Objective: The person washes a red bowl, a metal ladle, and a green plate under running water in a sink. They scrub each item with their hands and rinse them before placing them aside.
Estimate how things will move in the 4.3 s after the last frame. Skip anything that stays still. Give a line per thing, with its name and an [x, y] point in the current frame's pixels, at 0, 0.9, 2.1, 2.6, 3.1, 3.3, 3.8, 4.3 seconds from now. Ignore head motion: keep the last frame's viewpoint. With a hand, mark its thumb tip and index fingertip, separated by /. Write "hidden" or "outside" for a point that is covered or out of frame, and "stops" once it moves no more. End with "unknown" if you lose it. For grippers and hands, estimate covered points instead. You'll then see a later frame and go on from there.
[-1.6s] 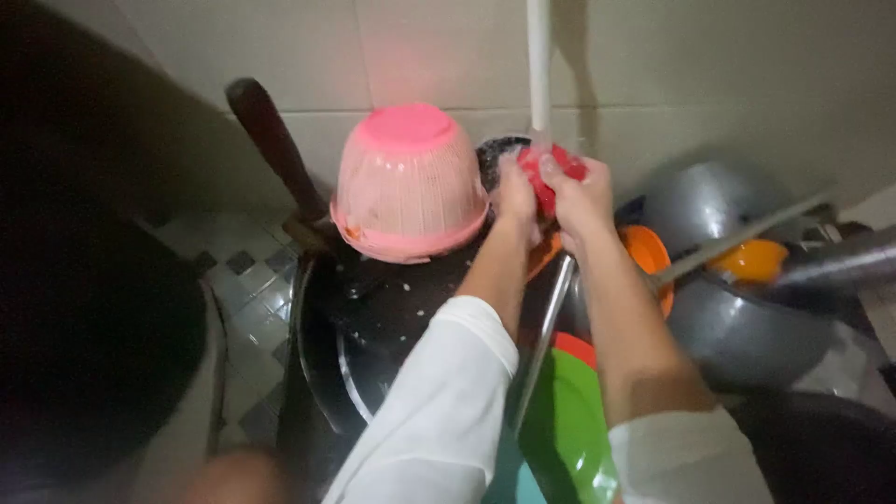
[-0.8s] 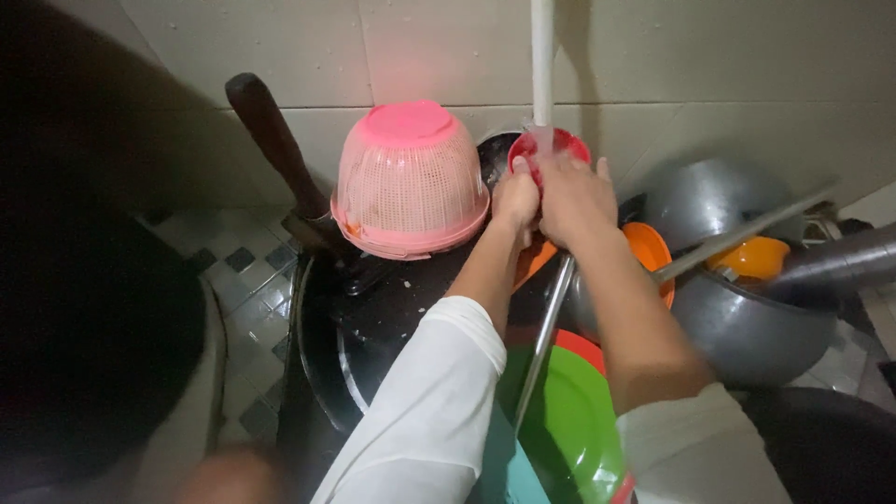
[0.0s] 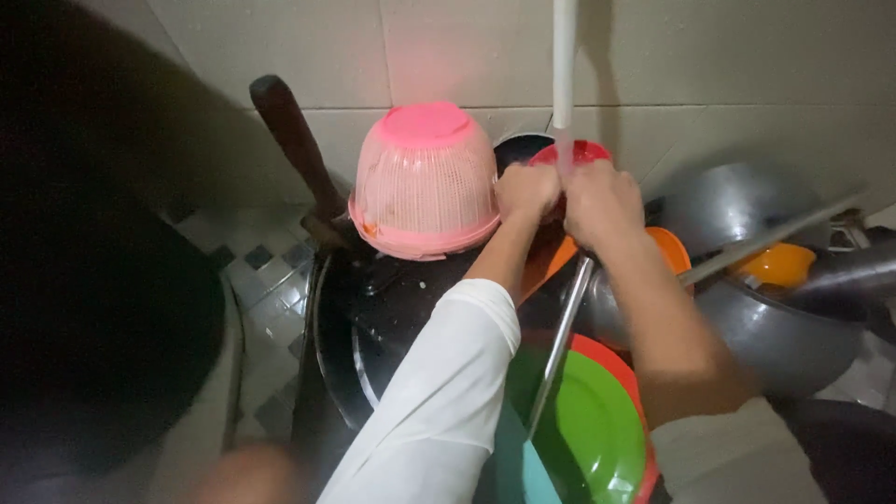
small red bowl: [571, 158] [570, 159] [568, 159] [582, 153] [561, 178] [585, 155] stops
left hand: [537, 175]/[532, 185] [545, 159]/[522, 166] [550, 128]/[580, 150] [561, 129]/[574, 154] [549, 124]/[574, 154] [565, 177]/[568, 168] [561, 166]/[538, 167] [558, 170]/[557, 182]
right hand: [571, 218]/[577, 193] [569, 231]/[566, 187] [565, 180]/[569, 167] [585, 211]/[584, 189] [560, 214]/[559, 193] [590, 205]/[591, 195] [579, 209]/[579, 192] [577, 213]/[582, 187]

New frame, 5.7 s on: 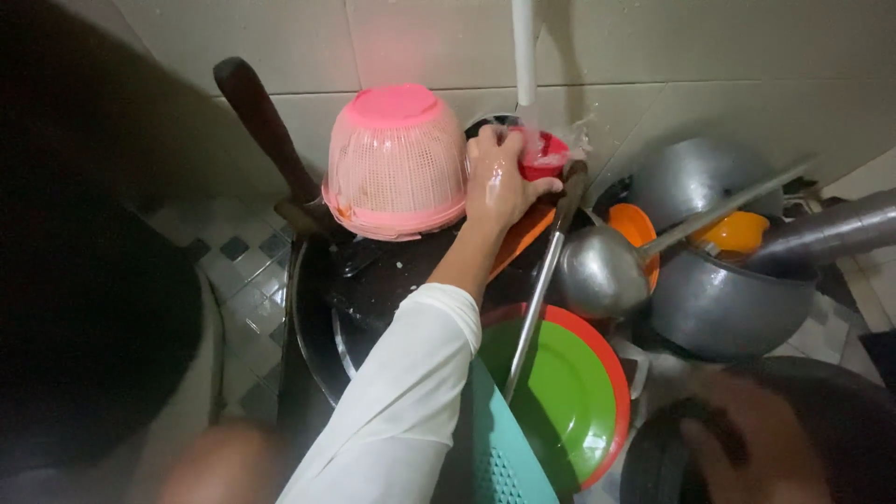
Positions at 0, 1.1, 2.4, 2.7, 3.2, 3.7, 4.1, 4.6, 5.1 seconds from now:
small red bowl: [540, 154] [536, 129] [526, 145] [529, 143] [533, 161] [545, 137] [830, 371] [761, 443] [711, 495]
left hand: [562, 186]/[522, 154] [546, 168]/[541, 159] [515, 114]/[515, 129] [499, 113]/[520, 137] [525, 126]/[526, 136] [520, 147]/[522, 163] [487, 148]/[484, 157] [410, 221]/[416, 220] [435, 217]/[426, 211]
right hand: [692, 431]/[690, 375] [550, 192]/[539, 157] [526, 182]/[519, 170] [521, 155]/[533, 136] [528, 177]/[531, 158] [544, 179]/[550, 169] [799, 393]/[814, 393] unknown

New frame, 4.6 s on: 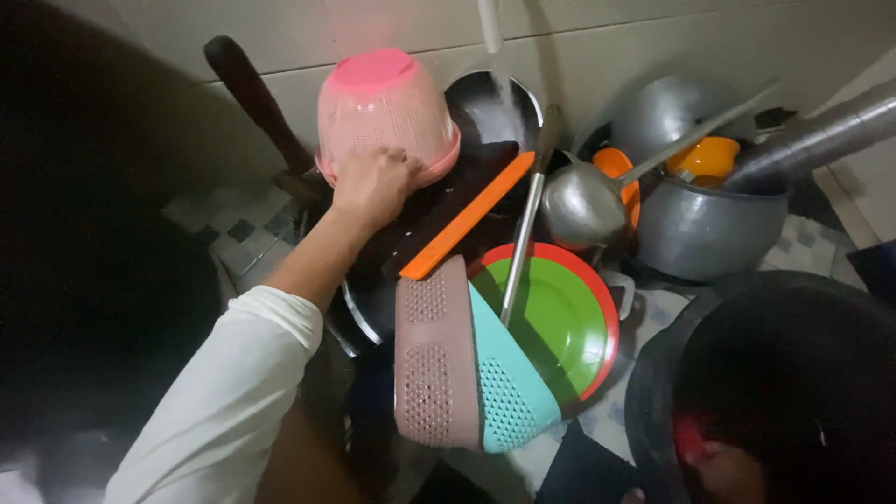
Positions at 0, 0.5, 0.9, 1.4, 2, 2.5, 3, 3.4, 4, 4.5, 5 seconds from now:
small red bowl: [746, 354] [708, 411] [711, 427] [675, 418] hidden hidden hidden hidden hidden hidden hidden
long-handled metal ladle: [655, 160] [655, 160] [655, 160] [655, 160] [655, 160] [653, 160] [690, 159] [594, 93] [566, 75] [585, 71] [575, 67]
left hand: [401, 180]/[407, 180] [424, 175]/[416, 172] [429, 182]/[417, 176] [420, 180]/[417, 170] [418, 175]/[424, 156] [377, 180]/[372, 160] [427, 193]/[419, 185] [468, 134]/[473, 122] [472, 80]/[496, 130] [498, 107]/[456, 89] [489, 128]/[461, 84]

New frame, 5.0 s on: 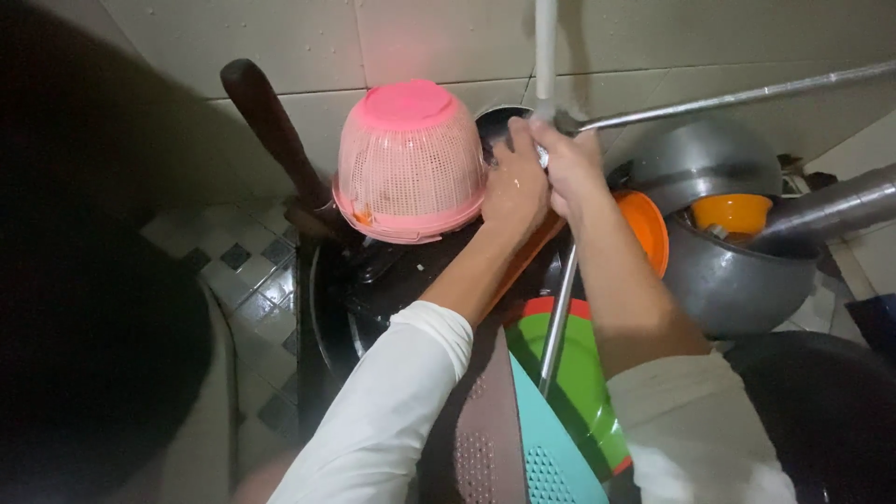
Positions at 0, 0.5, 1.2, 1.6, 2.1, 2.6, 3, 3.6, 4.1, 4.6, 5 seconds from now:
long-handled metal ladle: [637, 118] [611, 119] [448, 183] [419, 194] [451, 197] [387, 209] [411, 197] [581, 146] [670, 119] [657, 98] [651, 110]
left hand: [540, 175]/[513, 125] [534, 171]/[527, 182] [359, 214]/[333, 233] [282, 206]/[260, 241] [348, 215]/[321, 227] [174, 241]/[231, 220] [265, 230]/[276, 233] [474, 180]/[464, 162] [549, 167]/[520, 133] [538, 150]/[507, 126] [533, 131]/[548, 147]
right hand: [535, 117]/[552, 115] [629, 69]/[602, 104] [540, 106]/[518, 121] [580, 94]/[550, 108] [572, 100]/[566, 109] [582, 99]/[584, 108] [528, 93]/[515, 100] [644, 99]/[630, 106] [784, 81]/[801, 75] [793, 5]/[811, 7] [761, 26]/[792, 28]

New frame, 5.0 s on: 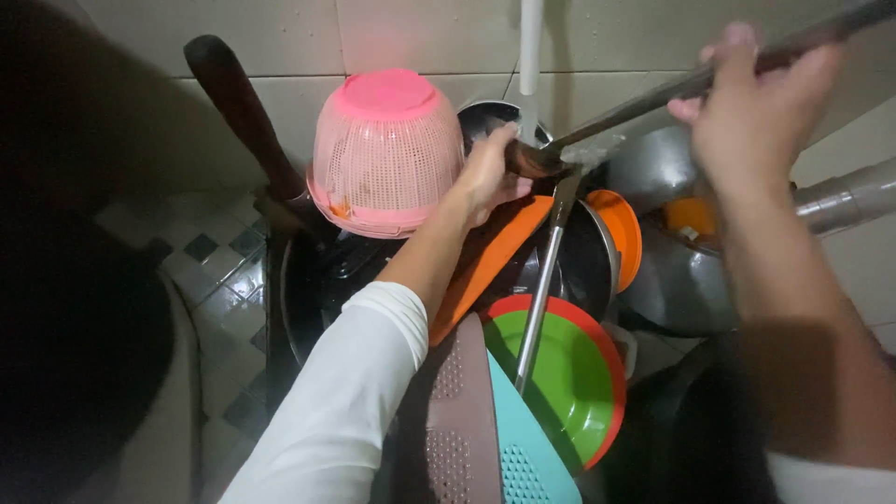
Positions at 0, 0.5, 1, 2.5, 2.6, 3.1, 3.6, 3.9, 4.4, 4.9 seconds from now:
long-handled metal ladle: [630, 111] [649, 178] [659, 138] [600, 124] [596, 120] [483, 173] [375, 182] [365, 184] [314, 206] [312, 199]
left hand: [513, 127]/[527, 144] [513, 158]/[483, 127] [554, 131]/[495, 112] [562, 138]/[484, 121] [557, 161]/[482, 126] [427, 196]/[426, 191] [268, 283]/[240, 240] [258, 286]/[235, 257] [149, 333]/[93, 303] [138, 328]/[80, 294]
right hand: [739, 31]/[768, 35] [739, 176]/[760, 176] [817, 63]/[808, 87] [645, 90]/[625, 95] [636, 90]/[608, 100] [530, 119]/[523, 122] [507, 108]/[519, 84] [502, 102]/[503, 94] [528, 124]/[553, 106] [525, 106]/[547, 102]

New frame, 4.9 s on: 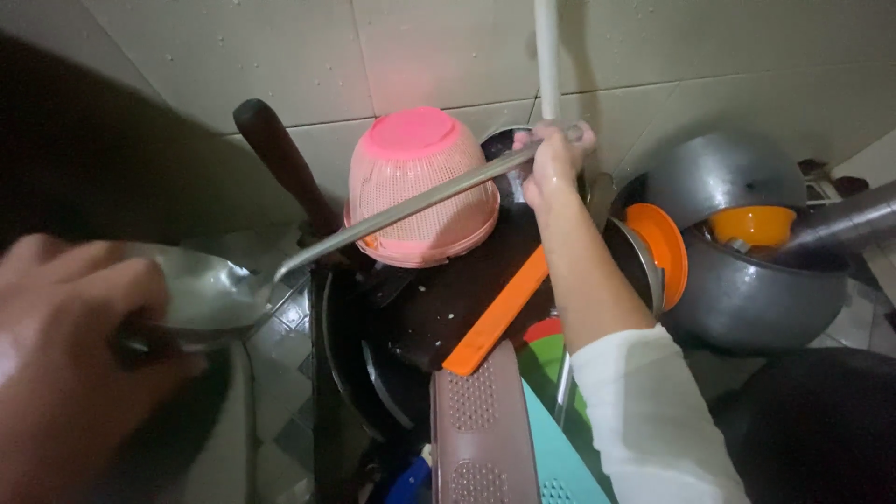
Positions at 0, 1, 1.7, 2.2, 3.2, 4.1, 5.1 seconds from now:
long-handled metal ladle: [343, 237] [369, 224] [379, 235] [374, 233] [399, 237] [355, 236] [385, 223]
left hand: [192, 366]/[143, 339] [235, 346]/[201, 324] [234, 362]/[206, 331] [247, 357]/[225, 340] [253, 351]/[260, 326] [206, 375]/[163, 334] [260, 347]/[230, 325]
right hand: [548, 128]/[572, 121] [548, 118]/[563, 123] [575, 115]/[616, 129] [583, 108]/[564, 134] [578, 126]/[624, 134] [566, 131]/[567, 125] [544, 125]/[544, 122]

